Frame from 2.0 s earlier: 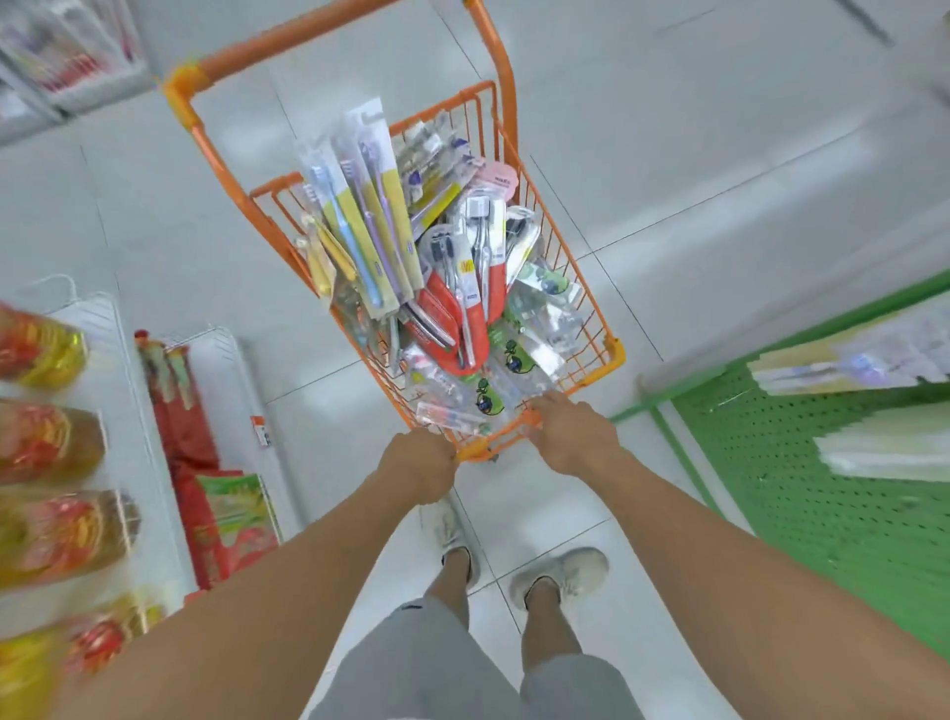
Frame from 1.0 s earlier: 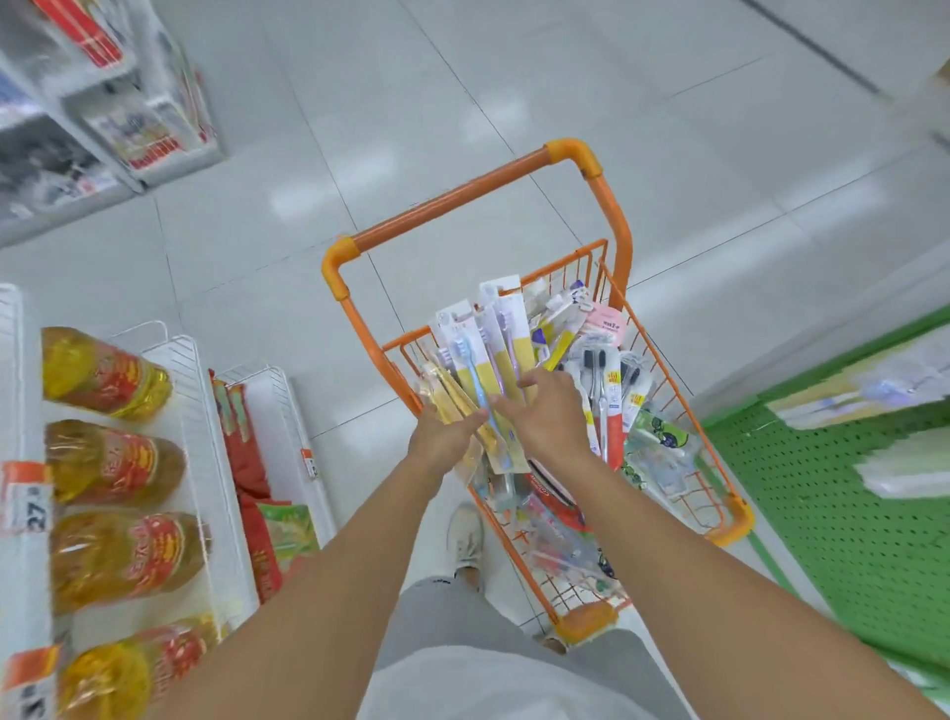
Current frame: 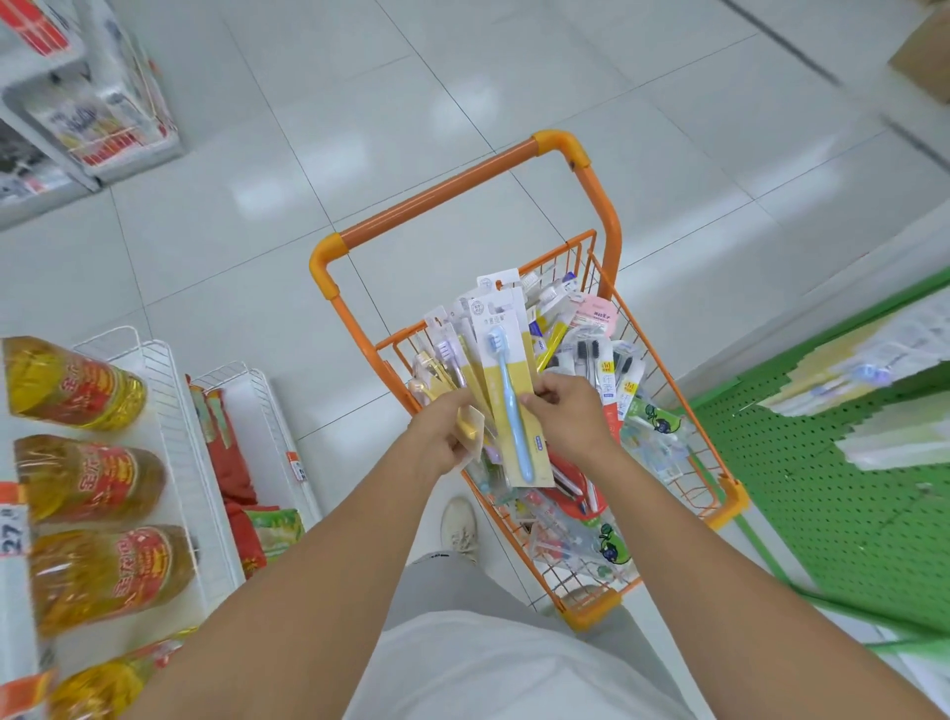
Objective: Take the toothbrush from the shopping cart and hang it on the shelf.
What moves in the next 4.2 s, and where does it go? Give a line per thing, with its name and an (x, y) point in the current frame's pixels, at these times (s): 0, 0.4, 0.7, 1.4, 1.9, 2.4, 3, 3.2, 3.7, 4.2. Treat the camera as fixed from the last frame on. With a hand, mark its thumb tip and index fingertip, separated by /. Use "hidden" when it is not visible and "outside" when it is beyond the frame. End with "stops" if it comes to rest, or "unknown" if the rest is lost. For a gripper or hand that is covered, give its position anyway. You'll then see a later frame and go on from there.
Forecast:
blue toothbrush pack: (512, 393) (514, 397) (523, 396) (591, 351) (936, 506) (946, 594) (949, 574) (938, 565) outside outside
yellow toothbrush pack: (453, 404) (435, 415) (448, 412) (539, 361) (881, 474) (891, 525) (938, 553) (944, 559) outside outside
left hand: (485, 405)/(477, 405) (460, 412)/(449, 410) (486, 420)/(464, 427) (594, 440)/(526, 376) (886, 539)/(873, 505) (879, 539)/(876, 533) (914, 569)/(908, 554) (922, 576)/(912, 558) (936, 558)/(918, 544) (944, 609)/(920, 566)
right hand: (524, 396)/(542, 415) (530, 400)/(540, 419) (538, 397)/(547, 416) (614, 359)/(600, 365) (941, 533)/(933, 535) (943, 619)/(931, 637) outside/(949, 607) (942, 592)/(925, 602) outside outside

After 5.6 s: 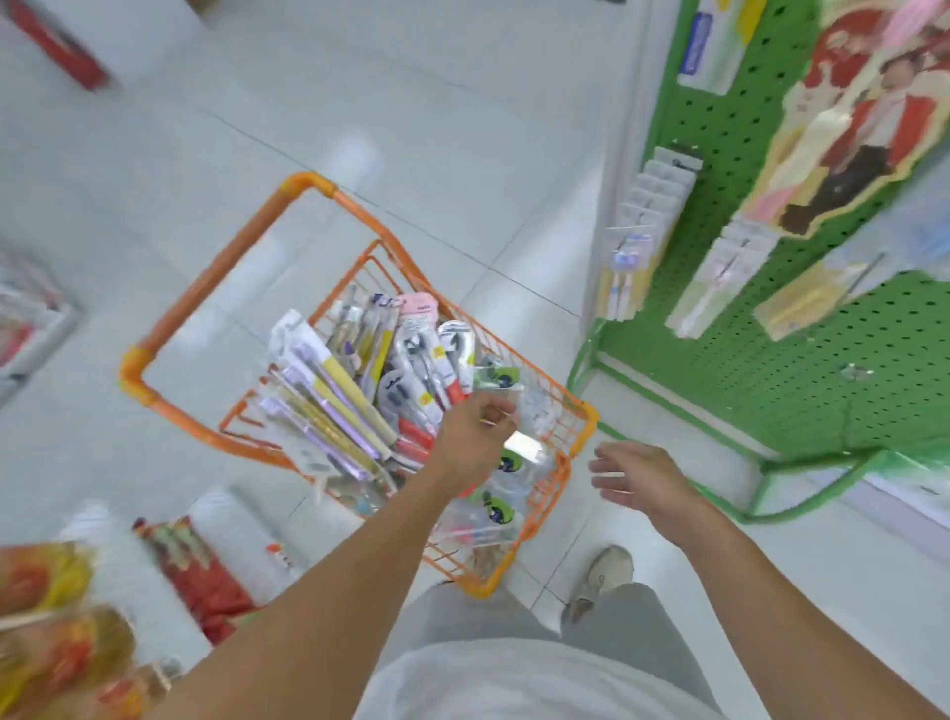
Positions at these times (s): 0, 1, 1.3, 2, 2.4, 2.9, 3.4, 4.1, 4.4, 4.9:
yellow toothbrush pack: (330, 408) (249, 430) (250, 419) (203, 450) (229, 456) (273, 402) (570, 405) (670, 418) (676, 407) (701, 400)
purple toothbrush pack: hidden outside outside outside (103, 409) (110, 400) (688, 436) (793, 404) (793, 361) (840, 302)
left hand: (512, 418)/(510, 413) (240, 414)/(244, 426) (239, 408)/(258, 413) (210, 439)/(192, 440) (211, 447)/(210, 437) (250, 396)/(246, 382) (581, 383)/(582, 397) (701, 395)/(700, 422) (707, 381)/(718, 396) (732, 371)/(740, 385)
right hand: (595, 451)/(592, 458) (276, 430)/(255, 440) (238, 388)/(207, 396) (265, 415)/(288, 409) (283, 421)/(288, 412) (321, 380)/(320, 383) (702, 430)/(700, 447) (785, 398)/(791, 418) (792, 360)/(793, 377) (810, 357)/(786, 363)

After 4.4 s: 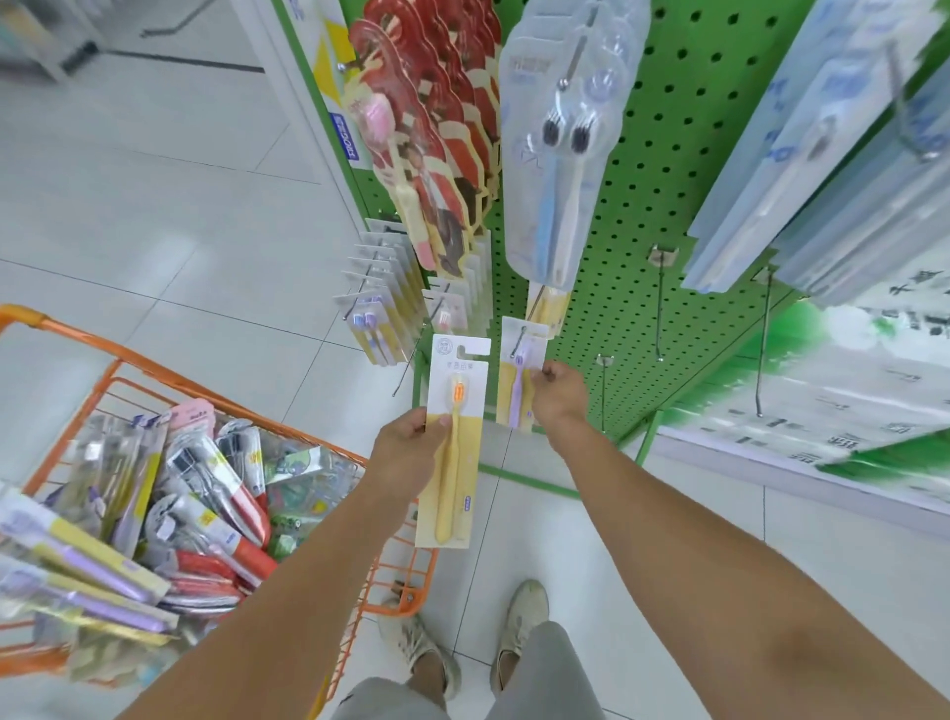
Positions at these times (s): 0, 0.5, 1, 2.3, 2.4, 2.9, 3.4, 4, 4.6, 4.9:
yellow toothbrush pack: (453, 442) (479, 428) (507, 422) (539, 337) stops
purple toothbrush pack: (520, 376) (533, 319) (533, 319) hidden hidden hidden hidden hidden hidden hidden
yellow toothbrush pack: hidden hidden hidden hidden hidden (183, 572) (174, 568) (344, 486) (443, 472) (442, 468)
purple toothbrush pack: hidden hidden hidden outside outside (32, 554) outside (308, 461) (526, 434) (522, 420)
left hand: (445, 416)/(456, 428) (466, 400)/(476, 411) (445, 415)/(445, 412) (91, 554)/(86, 556) outside (38, 602)/(21, 605) outside (256, 447)/(257, 435) (447, 442)/(438, 445) (448, 434)/(444, 429)
right hand: (535, 370)/(535, 386) (517, 372)/(509, 380) (512, 402)/(520, 423) (214, 573)/(210, 575) (108, 595)/(121, 575) (94, 577)/(123, 577) (61, 569)/(54, 583) (332, 457)/(329, 459) (539, 428)/(539, 442) (535, 418)/(531, 426)

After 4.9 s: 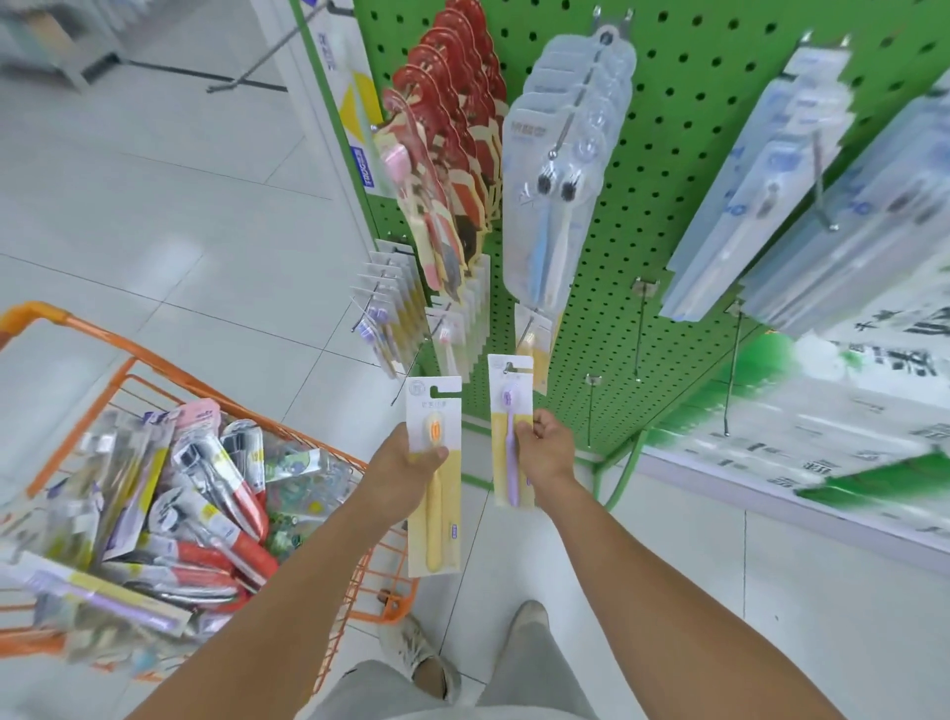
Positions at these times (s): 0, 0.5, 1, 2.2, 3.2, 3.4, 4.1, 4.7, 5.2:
yellow toothbrush pack: (435, 475) (455, 459) (497, 444) (526, 368) stops
purple toothbrush pack: (512, 430) (528, 357) (520, 347) hidden hidden hidden hidden hidden hidden
purple toothbrush pack: (104, 594) (104, 594) (104, 594) (104, 594) (112, 582) (98, 584) (110, 549) (112, 559) (116, 513)
white and yellow Frog toothbrush pack: hidden hidden hidden hidden (72, 521) (77, 516) (119, 469) (194, 430) (151, 458)
white and yellow Frog toothbrush pack: hidden hidden hidden hidden hidden hidden (146, 455) (162, 501) (213, 446)
left hand: (444, 439)/(440, 435) (460, 424)/(456, 417) (487, 421)/(468, 399) (156, 503)/(156, 504) (55, 562)/(21, 574) (40, 563)/(13, 578) (88, 511)/(60, 517) (46, 516)/(83, 489) (86, 475)/(118, 430)
right hand: (524, 429)/(521, 437) (539, 358)/(542, 397) (513, 410)/(505, 412) (303, 538)/(301, 524) (40, 500)/(83, 493) (89, 492)/(90, 481) (148, 455)/(143, 442) (192, 374)/(196, 357) (113, 362)/(120, 373)

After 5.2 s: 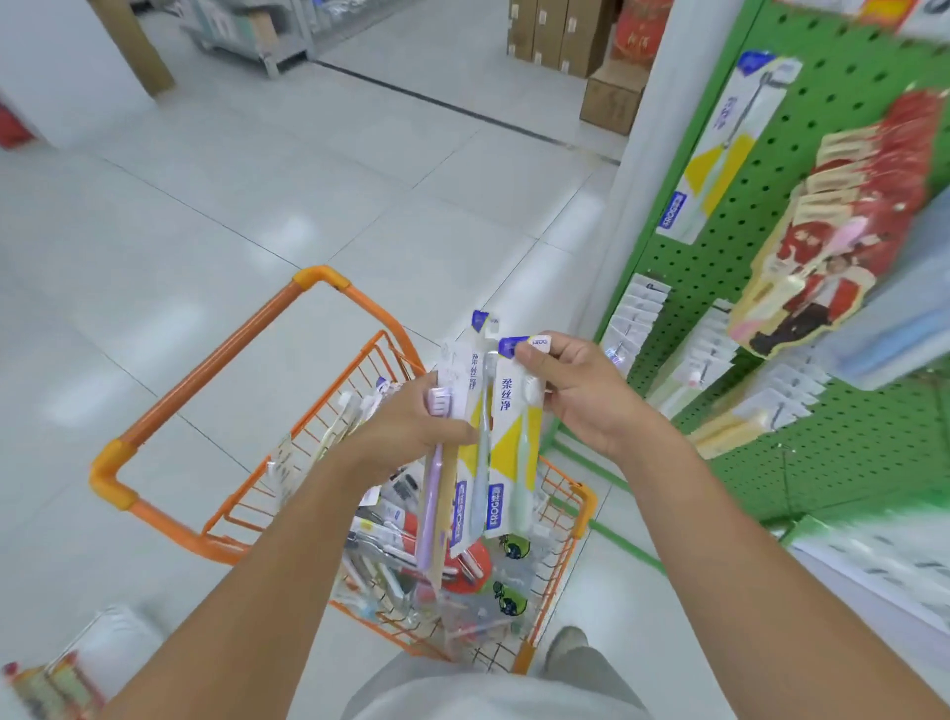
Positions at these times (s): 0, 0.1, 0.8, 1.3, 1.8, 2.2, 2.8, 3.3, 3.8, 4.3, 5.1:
purple toothbrush pack: (436, 475) (452, 468) (401, 503) (546, 368) (558, 312) (566, 321) (602, 366) (722, 517) (702, 488) (737, 437) (737, 437)
white and yellow Frog toothbrush pack: (515, 438) (530, 437) (498, 491) (609, 340) (661, 260) (680, 225) (715, 156) stops
white and yellow Frog toothbrush pack: (472, 430) (487, 427) (475, 496) (475, 496) (475, 496) (475, 496) (475, 496) (475, 496) (475, 496) (475, 496) (431, 507)
left hand: (476, 441)/(474, 405) (501, 432)/(491, 398) (419, 455)/(405, 433) (588, 337)/(582, 309) (596, 269)/(585, 247) (597, 277)/(594, 248) (639, 343)/(626, 319) (737, 483)/(736, 485) (714, 459)/(712, 460) (619, 492)/(611, 487) (452, 470)/(438, 481)
right hand: (516, 349)/(505, 357) (529, 348)/(525, 356) (478, 418)/(500, 429) (643, 239)/(628, 263) (679, 254)/(677, 244) (692, 215)/(691, 226) (665, 343)/(640, 354) (778, 495)/(778, 519) (754, 465)/(758, 492) (721, 481)/(717, 497) (461, 500)/(469, 505)

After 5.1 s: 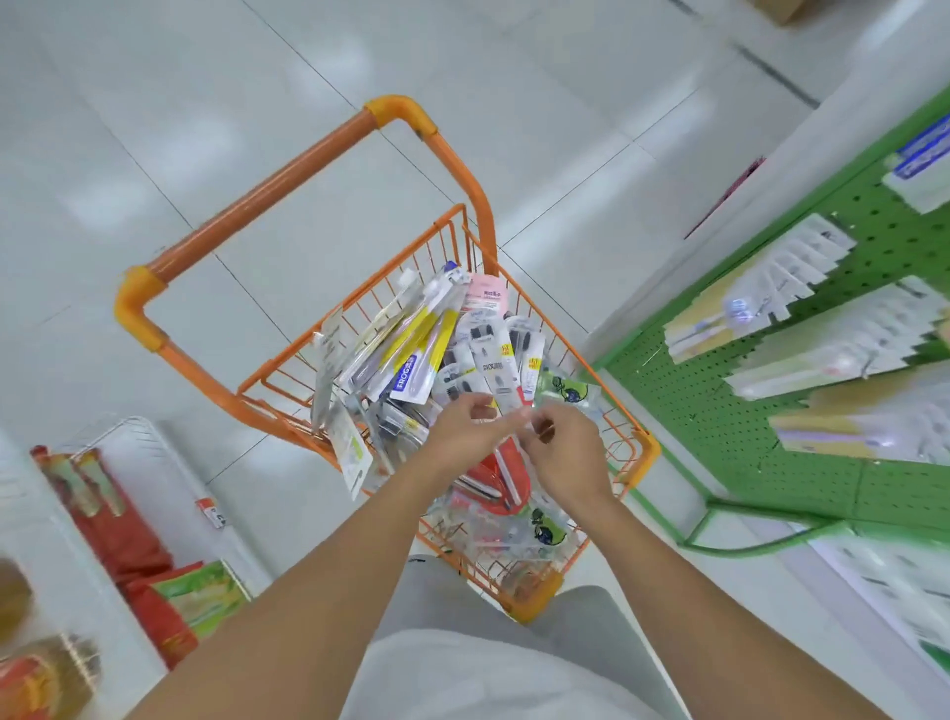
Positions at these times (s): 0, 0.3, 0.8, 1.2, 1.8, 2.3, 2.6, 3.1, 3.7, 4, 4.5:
white and yellow Frog toothbrush pack: (475, 423) (407, 390) (358, 406) (432, 315) (860, 203) (792, 186) (798, 187) (823, 167) (877, 207) outside outside
white and yellow Frog toothbrush pack: (427, 344) (427, 344) (426, 342) (539, 308) outside outside outside outside outside outside hidden
left hand: (530, 403)/(500, 405) (404, 354)/(419, 362) (349, 375)/(351, 365) (456, 278)/(463, 266) outside outside outside outside outside outside outside
right hand: (522, 432)/(533, 442) (492, 373)/(495, 374) (423, 287)/(433, 299) (580, 285)/(586, 311) outside outside outside outside outside outside outside

